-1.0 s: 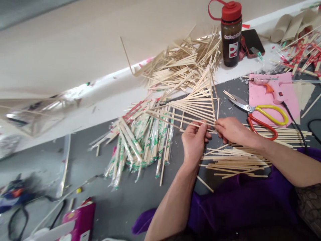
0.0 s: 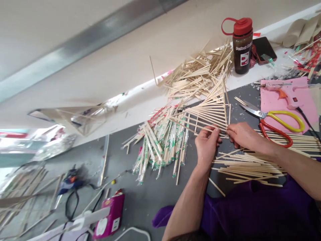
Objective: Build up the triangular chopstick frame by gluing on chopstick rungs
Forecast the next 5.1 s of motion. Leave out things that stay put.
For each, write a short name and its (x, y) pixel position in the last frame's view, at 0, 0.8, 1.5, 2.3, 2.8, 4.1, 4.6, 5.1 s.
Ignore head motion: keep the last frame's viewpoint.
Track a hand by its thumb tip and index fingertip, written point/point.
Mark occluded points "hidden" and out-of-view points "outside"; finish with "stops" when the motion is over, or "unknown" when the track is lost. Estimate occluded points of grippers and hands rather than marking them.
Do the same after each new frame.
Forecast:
left hand: (219, 128)/(218, 129) (201, 125)/(201, 121) (200, 120)/(203, 124) (184, 128)/(171, 110) (184, 127)/(171, 111) (181, 124)/(175, 115) (183, 124)/(171, 111) (182, 126)/(173, 113)

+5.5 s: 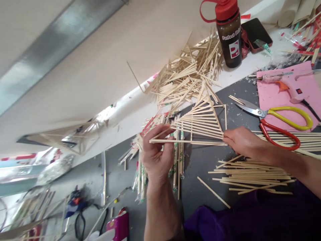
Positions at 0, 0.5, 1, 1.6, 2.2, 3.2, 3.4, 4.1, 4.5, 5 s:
pink hot glue gun: (287, 82) (287, 82) (287, 82) (287, 82) (287, 82) (287, 82) (287, 82) (287, 82) (287, 82) (293, 75)
left hand: (174, 138)/(162, 128) (174, 138)/(163, 127) (174, 139)/(163, 127) (174, 137)/(164, 127) (175, 136)/(164, 126) (185, 155)/(181, 149) (204, 147)/(200, 140) (212, 132)/(211, 131) (215, 131)/(213, 131) (215, 131)/(215, 132)
right hand: (226, 139)/(229, 147) (225, 139)/(230, 148) (226, 139)/(230, 149) (226, 139)/(230, 148) (228, 140)/(228, 145) (229, 140)/(229, 147) (229, 138)/(226, 143) (227, 135)/(226, 142) (228, 133)/(227, 134) (290, 87)/(301, 80)

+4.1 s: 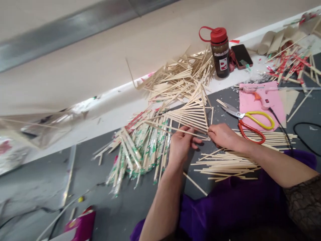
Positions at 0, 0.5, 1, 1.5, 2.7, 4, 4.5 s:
pink hot glue gun: (259, 93) (259, 93) (263, 90) (262, 89) (266, 100) (236, 134) (236, 134)
right hand: (210, 132)/(209, 139) (211, 130)/(210, 132) (261, 98)/(270, 94) (265, 97)/(266, 99) (271, 107)/(267, 108) (236, 149)/(235, 146) (236, 149)/(235, 145)

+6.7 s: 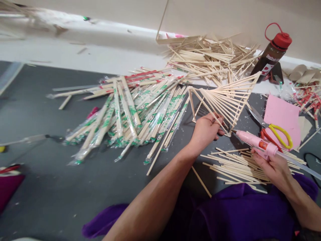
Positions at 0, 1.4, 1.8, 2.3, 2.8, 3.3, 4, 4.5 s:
pink hot glue gun: (260, 143) (320, 116) (316, 114) (310, 113) (311, 105) (309, 109) (306, 115) (306, 115)
right hand: (254, 155)/(252, 150) (294, 121)/(293, 123) (292, 119)/(291, 120) (290, 119)/(292, 124) (279, 105)/(281, 102) (275, 105)/(280, 106) (299, 83)/(296, 84) (284, 99)/(278, 98)

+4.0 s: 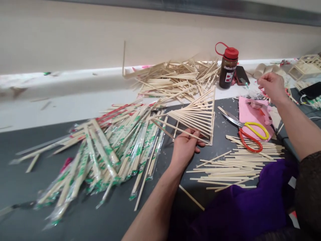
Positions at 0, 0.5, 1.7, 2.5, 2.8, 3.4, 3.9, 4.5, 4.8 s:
left hand: (202, 131)/(201, 134) (202, 132)/(201, 135) (206, 134)/(201, 132) stops
right hand: (259, 81)/(258, 81) (248, 99)/(244, 99) (213, 141)/(212, 143) (214, 140)/(212, 145) (214, 141)/(211, 144) stops

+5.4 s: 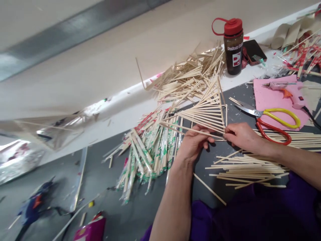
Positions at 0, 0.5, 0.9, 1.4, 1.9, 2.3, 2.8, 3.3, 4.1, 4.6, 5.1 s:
left hand: (213, 133)/(211, 127) (222, 134)/(218, 130) (222, 133)/(218, 131) (212, 134)/(210, 127) (203, 125)/(202, 125) stops

